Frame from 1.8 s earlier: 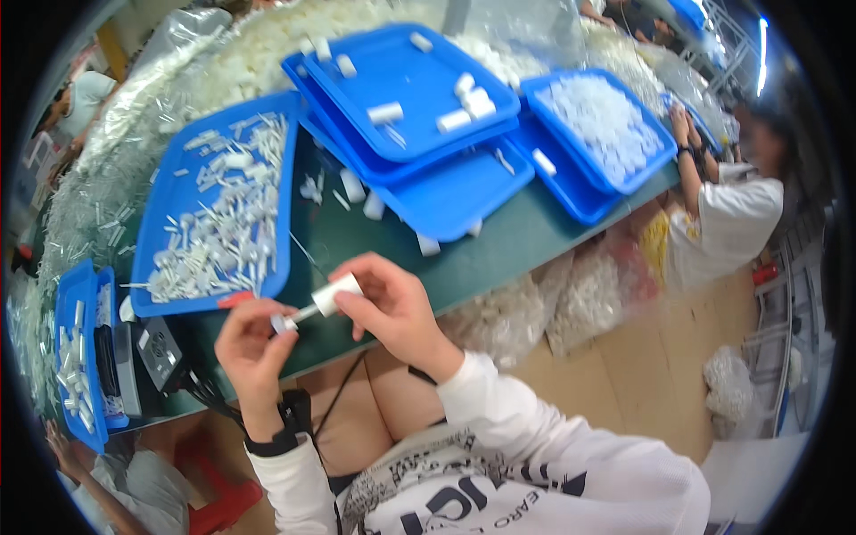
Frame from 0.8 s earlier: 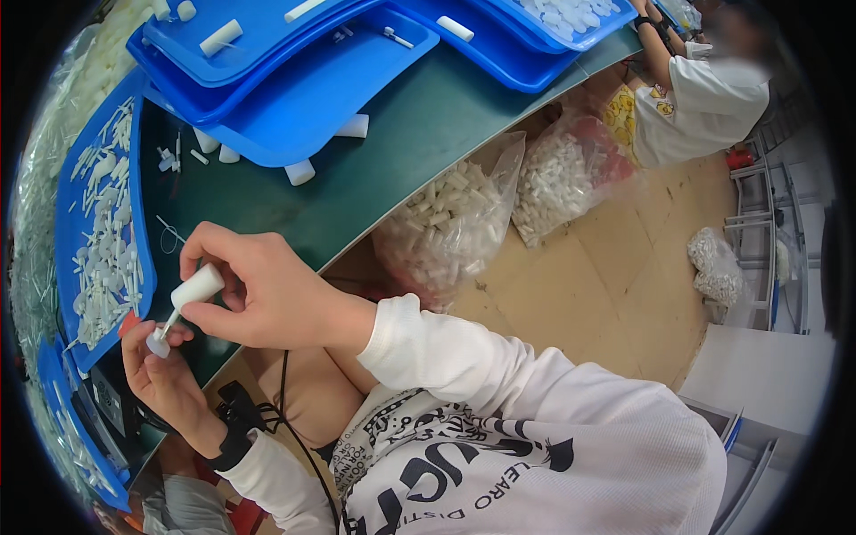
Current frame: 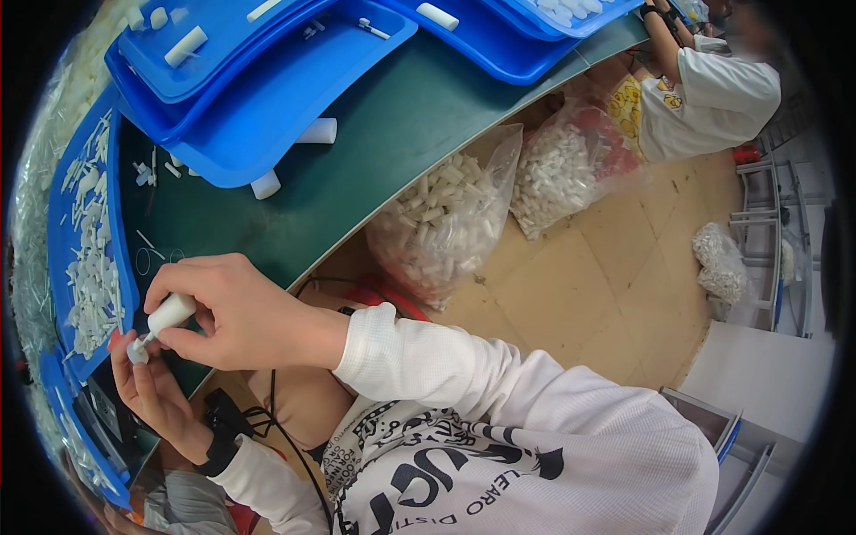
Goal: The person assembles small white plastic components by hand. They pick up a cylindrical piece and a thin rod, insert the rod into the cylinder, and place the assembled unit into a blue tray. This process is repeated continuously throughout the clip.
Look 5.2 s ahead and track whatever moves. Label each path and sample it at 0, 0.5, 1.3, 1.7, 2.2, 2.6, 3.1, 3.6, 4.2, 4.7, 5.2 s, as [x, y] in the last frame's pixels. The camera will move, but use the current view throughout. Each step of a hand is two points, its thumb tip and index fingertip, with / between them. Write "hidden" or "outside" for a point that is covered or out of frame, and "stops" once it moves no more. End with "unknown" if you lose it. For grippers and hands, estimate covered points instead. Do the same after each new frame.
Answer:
white foam cylinder: [171, 313] [180, 288] [186, 236] [183, 287] [187, 295] [199, 328] [188, 298] [198, 323] [191, 310] [192, 309] [191, 316]
gray cap with white rods and red wires: [138, 350] [141, 358] [153, 349] [156, 344] [164, 349] [144, 348] [157, 342] [140, 339] [178, 344] [173, 337] [155, 349]
left hand: [136, 364]/[125, 330] [153, 367]/[135, 336] [164, 356]/[149, 330] [163, 359]/[153, 318] [173, 358]/[155, 328] [145, 359]/[140, 326] [163, 357]/[140, 318] [141, 358]/[130, 318] [183, 358]/[164, 326] [180, 351]/[162, 325] [161, 360]/[137, 331]
right hand: [173, 339]/[166, 314] [174, 314]/[167, 279] [197, 256]/[181, 229] [192, 300]/[171, 275] [201, 306]/[173, 286] [208, 339]/[187, 317] [201, 317]/[174, 291] [209, 332]/[186, 308] [202, 328]/[179, 298] stops

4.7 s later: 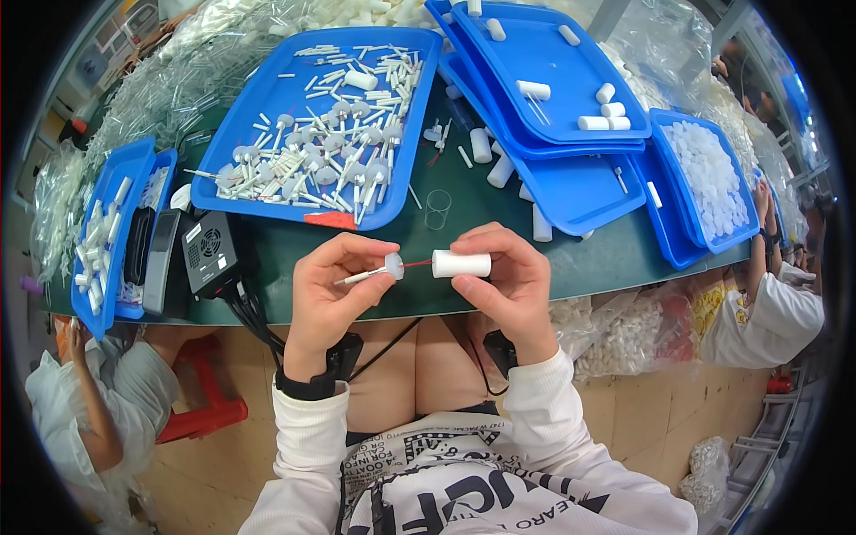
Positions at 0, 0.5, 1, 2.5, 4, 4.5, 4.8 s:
white foam cylinder: [461, 265] [446, 268] [450, 261] [454, 265] [429, 266] [433, 266] [407, 261]
gray cap with white rods and red wires: [392, 266] [368, 260] [353, 261] [378, 263] [391, 253] [403, 257] [377, 256]
left hand: [387, 281]/[389, 249] [369, 273]/[359, 231] [356, 277]/[349, 234] [383, 280]/[378, 244] [385, 269]/[374, 255] [401, 281]/[388, 262] [395, 274]/[367, 240]
right hand: [456, 285]/[459, 250] [447, 286]/[452, 251] [446, 279]/[453, 245] [454, 283]/[459, 251] [439, 287]/[440, 250] [441, 289]/[444, 254] [453, 259]/[459, 214]

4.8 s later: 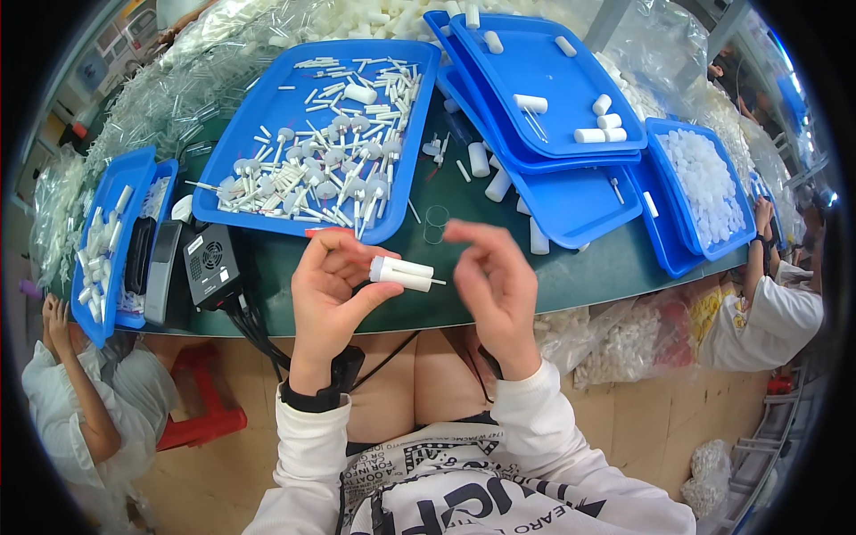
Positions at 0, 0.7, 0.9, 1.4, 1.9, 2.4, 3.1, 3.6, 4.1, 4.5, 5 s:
white foam cylinder: [407, 274] [394, 268] [395, 269] [387, 265] [400, 281] [416, 273] [435, 276] [434, 283] [447, 316] [430, 361] [434, 353]
gray cap with white rods and red wires: [377, 269] [366, 279] [365, 280] [358, 276] [372, 287] [384, 273] [406, 275] [407, 280] [419, 298] [426, 350] [432, 345]
clear plastic tube: [436, 223] [459, 251] [451, 261] [446, 264] [446, 276] [450, 275] [442, 276] [438, 284] [449, 318] [432, 363] [433, 353]
left hand: [394, 286]/[368, 253] [393, 283]/[364, 270] [389, 281]/[360, 270] [384, 276]/[354, 267] [396, 290]/[375, 279] [389, 290]/[382, 255] [407, 293]/[405, 262] [400, 291]/[400, 264] [409, 308]/[406, 274] [422, 370]/[421, 348] [420, 359]/[425, 346]
right hand: [452, 272]/[457, 228] [469, 259]/[481, 215] [463, 273]/[457, 238] [454, 279]/[451, 248] [456, 288]/[448, 253] [453, 289]/[456, 254] [439, 291]/[434, 257] [435, 296]/[434, 265] [441, 329]/[449, 292] [439, 364]/[417, 364] [438, 354]/[415, 362]

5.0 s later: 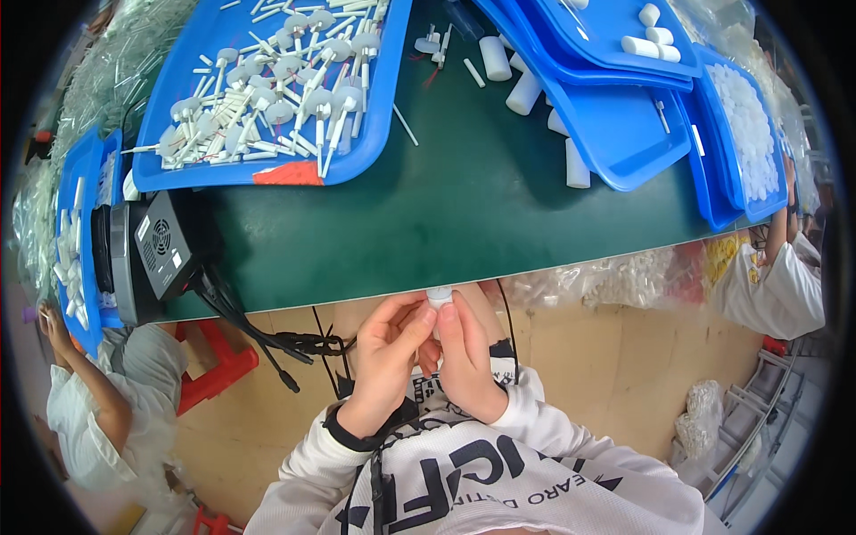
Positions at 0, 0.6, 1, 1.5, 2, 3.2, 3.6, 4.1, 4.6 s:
white foam cylinder: [441, 302] [432, 327] [433, 332] [443, 314] [442, 315] [443, 316] [440, 310] [437, 315] [444, 344]
gray cap with white rods and red wires: [439, 293] [440, 304] [438, 302] [438, 291] [439, 301] [437, 292] [433, 292] [435, 292] [472, 333]
clear plastic tube: [441, 304] [432, 328] [433, 334] [442, 316] [442, 316] [443, 320] [440, 312] [434, 323] [441, 346]
left hand: [426, 312]/[430, 291] [421, 315]/[429, 295] [424, 314]/[432, 296] [426, 303]/[436, 294] [424, 310]/[440, 296] [420, 306]/[435, 291] [416, 299]/[437, 294] [415, 302]/[446, 309] [434, 359]/[448, 302]
right hand: [447, 305]/[420, 313] [450, 308]/[417, 315] [448, 305]/[421, 325] [459, 301]/[417, 317] [439, 326]/[415, 338] [454, 310]/[426, 342] [443, 323]/[423, 352] [446, 315]/[418, 360] [562, 304]/[542, 281]

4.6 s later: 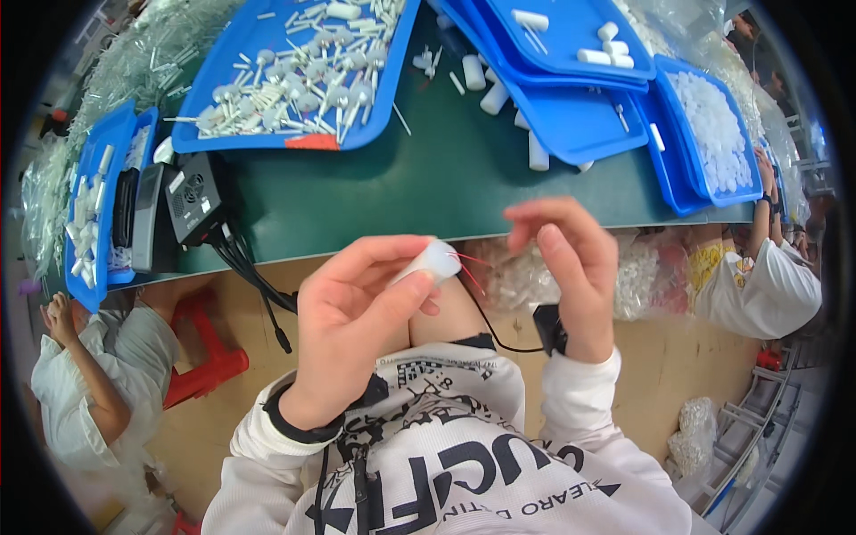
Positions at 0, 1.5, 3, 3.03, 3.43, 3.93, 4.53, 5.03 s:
white foam cylinder: [423, 267] outside [358, 4] [359, 4] outside [362, 11] [372, 24] [388, 10]
gray cap with white rods and red wires: [445, 258] outside outside outside outside [419, 2] [415, 14] outside
clear plastic tube: [420, 269] outside [358, 4] [359, 4] outside [359, 12] [369, 25] [386, 11]
left hand: [414, 276]/[427, 236] [379, 2]/outside [385, 28]/outside [385, 26]/outside [367, 22]/outside [392, 38]/outside [394, 39]/outside [397, 33]/outside
right hand: [519, 238]/[503, 223] outside [412, 38]/outside [408, 45]/outside [384, 69]/outside [416, 15]/outside [416, 33]/outside [436, 23]/outside

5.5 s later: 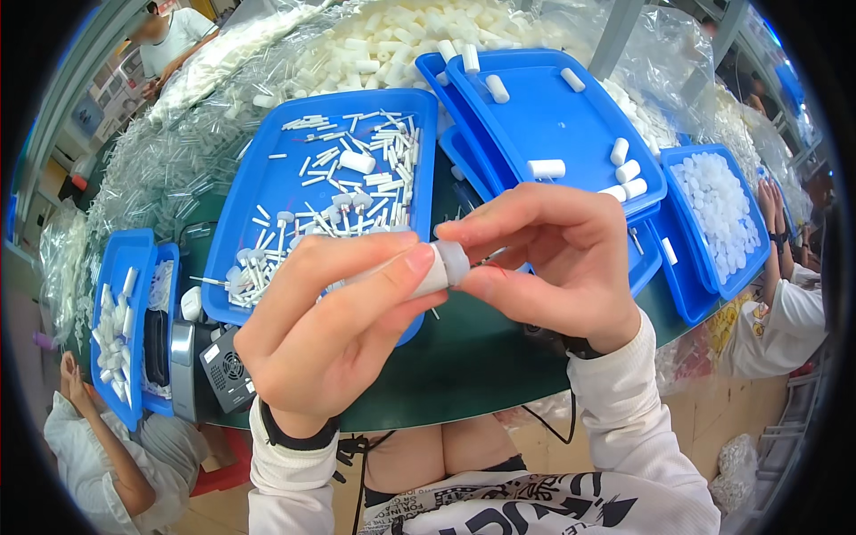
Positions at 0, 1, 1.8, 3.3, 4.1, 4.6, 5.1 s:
white foam cylinder: [425, 274] [435, 277] [432, 278] [400, 247] [383, 252] [407, 259] [407, 226]
gray cap with white rods and red wires: [453, 262] [458, 262] [456, 265] [444, 235] [430, 229] [451, 245] [446, 206]
clear plastic tube: [423, 276] [432, 278] [430, 280] [395, 250] [383, 252] [406, 259] [405, 226]
left hand: [426, 292]/[428, 252] [429, 288]/[432, 249] [426, 287]/[416, 261] [409, 261]/[423, 238] [412, 265]/[390, 215] [436, 276]/[421, 223] [430, 235]/[422, 189]
right hand: [475, 279]/[463, 240] [471, 290]/[470, 248] [466, 291]/[461, 243] [448, 262]/[432, 221] [498, 218]/[460, 186] [467, 251]/[458, 230] [459, 213]/[448, 189]

